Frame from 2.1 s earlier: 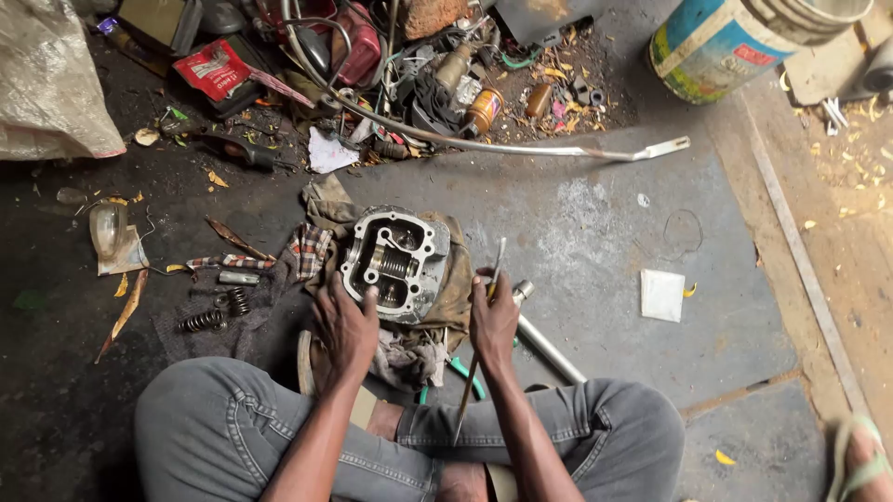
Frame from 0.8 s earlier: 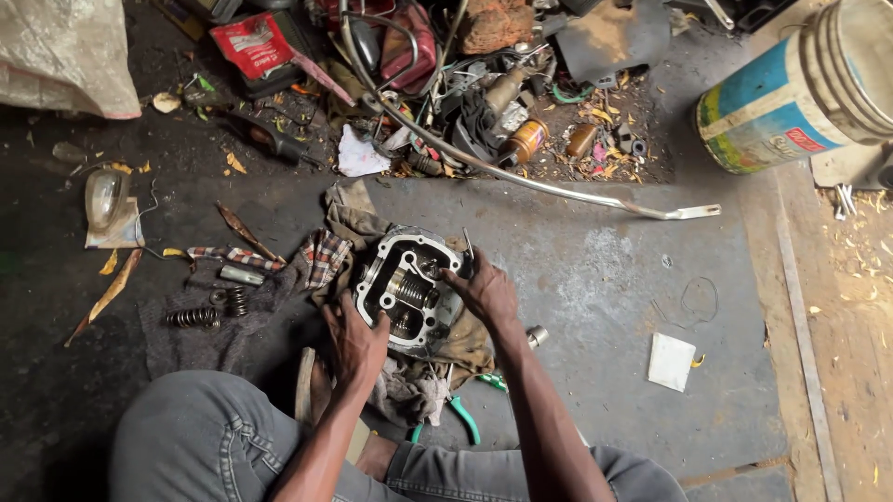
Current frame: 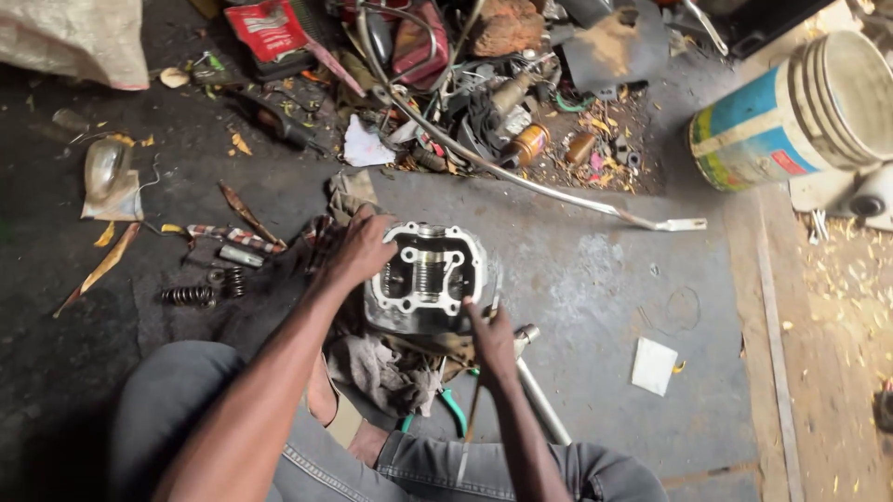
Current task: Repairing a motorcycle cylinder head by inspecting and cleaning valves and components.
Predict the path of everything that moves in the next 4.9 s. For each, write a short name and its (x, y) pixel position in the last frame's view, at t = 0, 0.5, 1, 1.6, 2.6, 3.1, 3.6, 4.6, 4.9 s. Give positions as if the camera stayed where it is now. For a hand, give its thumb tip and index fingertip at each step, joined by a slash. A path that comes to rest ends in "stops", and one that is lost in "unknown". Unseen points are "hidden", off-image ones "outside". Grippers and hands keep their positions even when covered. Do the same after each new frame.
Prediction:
long thin yellow-handled scraper tool: (479, 383) (498, 438) (460, 418) (460, 421) (466, 405) (490, 398) stops
left hand: (391, 245)/(395, 220) (394, 246)/(388, 219) (392, 254)/(387, 224) (445, 313)/(451, 291) (459, 316)/(461, 287) (469, 303)/(468, 285) (463, 299)/(458, 297) (456, 299)/(452, 297) (453, 301)/(450, 299)
right hand: (468, 300)/(479, 305) (458, 350)/(469, 357) (418, 356)/(423, 347) (466, 350)/(452, 358) (481, 337)/(466, 335) (479, 329)/(476, 324) (483, 322)/(480, 322) (483, 315)/(480, 315) (478, 325)/(475, 325)

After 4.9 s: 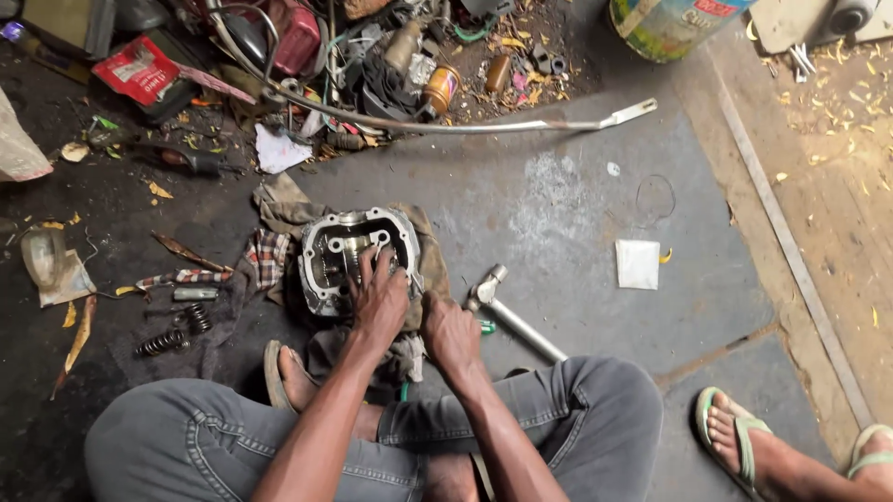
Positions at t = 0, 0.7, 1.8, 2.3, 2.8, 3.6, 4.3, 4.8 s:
long thin yellow-handled scraper tool: (463, 363) (492, 307) (505, 298) (505, 291) (501, 286) (498, 296) (471, 313) (465, 300)
left hand: (403, 284)/(401, 284) (409, 288)/(403, 278) (404, 290)/(402, 280) (401, 289)/(399, 278) (402, 288)/(399, 280) (402, 289)/(400, 278) (402, 295)/(397, 272) (327, 287)/(300, 282)
right hand: (431, 300)/(431, 300) (444, 264)/(440, 263) (448, 267)/(439, 257) (450, 264)/(443, 259) (449, 263)/(445, 260) (447, 269)/(442, 260) (425, 246)/(434, 250) (405, 257)/(431, 245)

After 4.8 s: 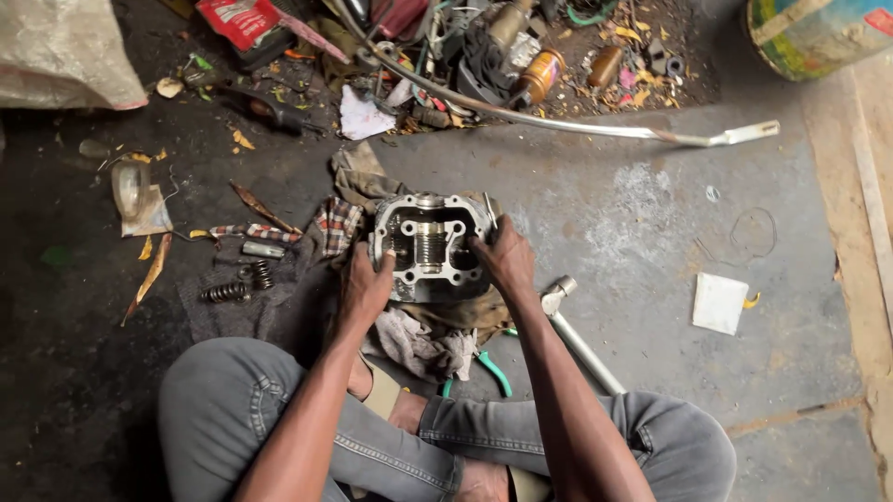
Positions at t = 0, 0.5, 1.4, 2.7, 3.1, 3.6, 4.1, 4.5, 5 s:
metal motorcycle cylinder head: (433, 245) (437, 247) (419, 228) (423, 219) (422, 224) (426, 221) (425, 214) stops
long thin yellow-handled scraper tool: (522, 293) (520, 327) (475, 355) (429, 376) (432, 378) (422, 377) (426, 364) (433, 367) (448, 352)
left hand: (389, 252)/(362, 242) (383, 223)/(381, 206) (443, 281)/(446, 263) (444, 274)/(442, 265) stops
right hand: (469, 238)/(497, 230) (466, 263)/(491, 264) (499, 274)/(481, 289) (446, 306)/(431, 316) (453, 298)/(442, 305) (444, 300)/(431, 310) (448, 300)/(443, 306) (454, 290)/(449, 293) (462, 278)/(458, 280)

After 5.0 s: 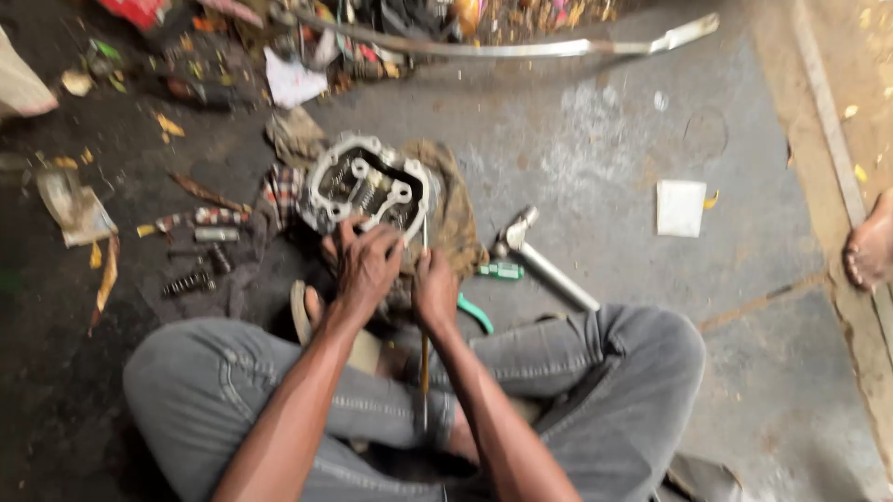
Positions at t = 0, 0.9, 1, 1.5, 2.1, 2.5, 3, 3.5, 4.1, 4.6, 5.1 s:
long thin yellow-handled scraper tool: (424, 328) (434, 335) (429, 348) (444, 354) (436, 303) (457, 275) (462, 288) (443, 292) (448, 285) (479, 279) (467, 310)
left hand: (399, 250)/(397, 243) (398, 251)/(395, 246) (395, 251)/(392, 242) (396, 250)/(393, 241) (396, 252)/(394, 241) (403, 254)/(394, 252) (421, 225)/(402, 232) (406, 234)/(403, 233) (406, 236)/(404, 233) (411, 241)/(406, 233) (424, 191)/(408, 206)
right hand: (423, 251)/(421, 253) (423, 267)/(423, 272) (422, 266)/(422, 266) (423, 276)/(424, 271) (415, 248)/(434, 241) (446, 216)/(453, 224) (449, 228)/(450, 234) (420, 243)/(431, 232) (432, 231)/(435, 231) (492, 215)/(487, 219) (488, 238)/(466, 246)

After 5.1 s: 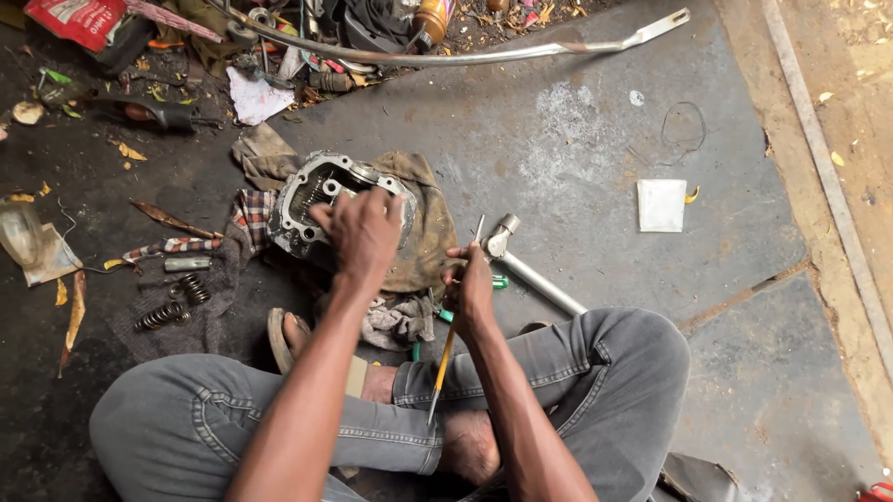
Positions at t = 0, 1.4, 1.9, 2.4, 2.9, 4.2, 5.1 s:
long thin yellow-handled scraper tool: (455, 319) (428, 311) (436, 290) (433, 279) (441, 275) (467, 298) (464, 292)
left hand: (405, 200)/(389, 216) (389, 257)/(385, 247) (390, 259)/(385, 247) (389, 258)/(384, 246) (387, 259)/(384, 246) (391, 219)/(388, 204) (389, 224)/(389, 208)
right hand: (473, 245)/(451, 254) (417, 236)/(410, 260) (411, 235)/(421, 225) (407, 225)/(416, 219) (434, 214)/(434, 218) (422, 239)/(423, 242) (423, 244)/(420, 242)

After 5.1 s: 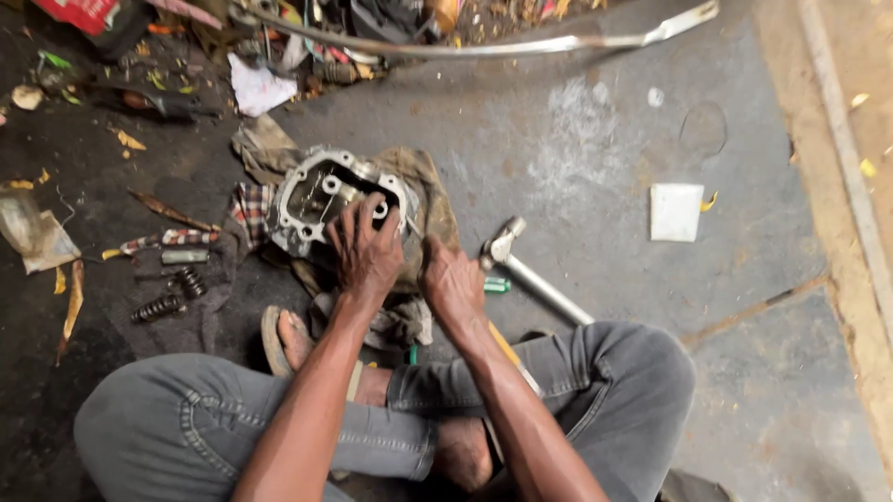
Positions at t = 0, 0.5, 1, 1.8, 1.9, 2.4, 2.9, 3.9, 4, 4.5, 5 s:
metal motorcycle cylinder head: (343, 206) (342, 207) (342, 209) (341, 213) (341, 219) (337, 218) (340, 217) (330, 213) (332, 221) (319, 216) (326, 221)
long thin yellow-handled scraper tool: (472, 307) (472, 298) (478, 300) (479, 293) (481, 305) (474, 311) (475, 303) (479, 285) (481, 288) (470, 265) (455, 271)
left hand: (395, 228)/(394, 212) (397, 231)/(396, 218) (400, 240)/(400, 220) (399, 238)/(398, 226) (400, 238)/(397, 224) (398, 239)/(396, 229) (395, 243)/(395, 232) (389, 236)/(389, 227) (390, 237)/(389, 223) (381, 243)/(382, 229) (381, 242)/(380, 229)
right hand: (430, 254)/(427, 251) (433, 250)/(431, 240) (432, 253)/(431, 244) (432, 237)/(432, 234) (432, 245)/(435, 247) (432, 250)/(429, 246) (427, 244)/(428, 240) (429, 237)/(435, 237) (435, 228)/(442, 226) (459, 185)/(460, 199) (445, 206)/(454, 202)

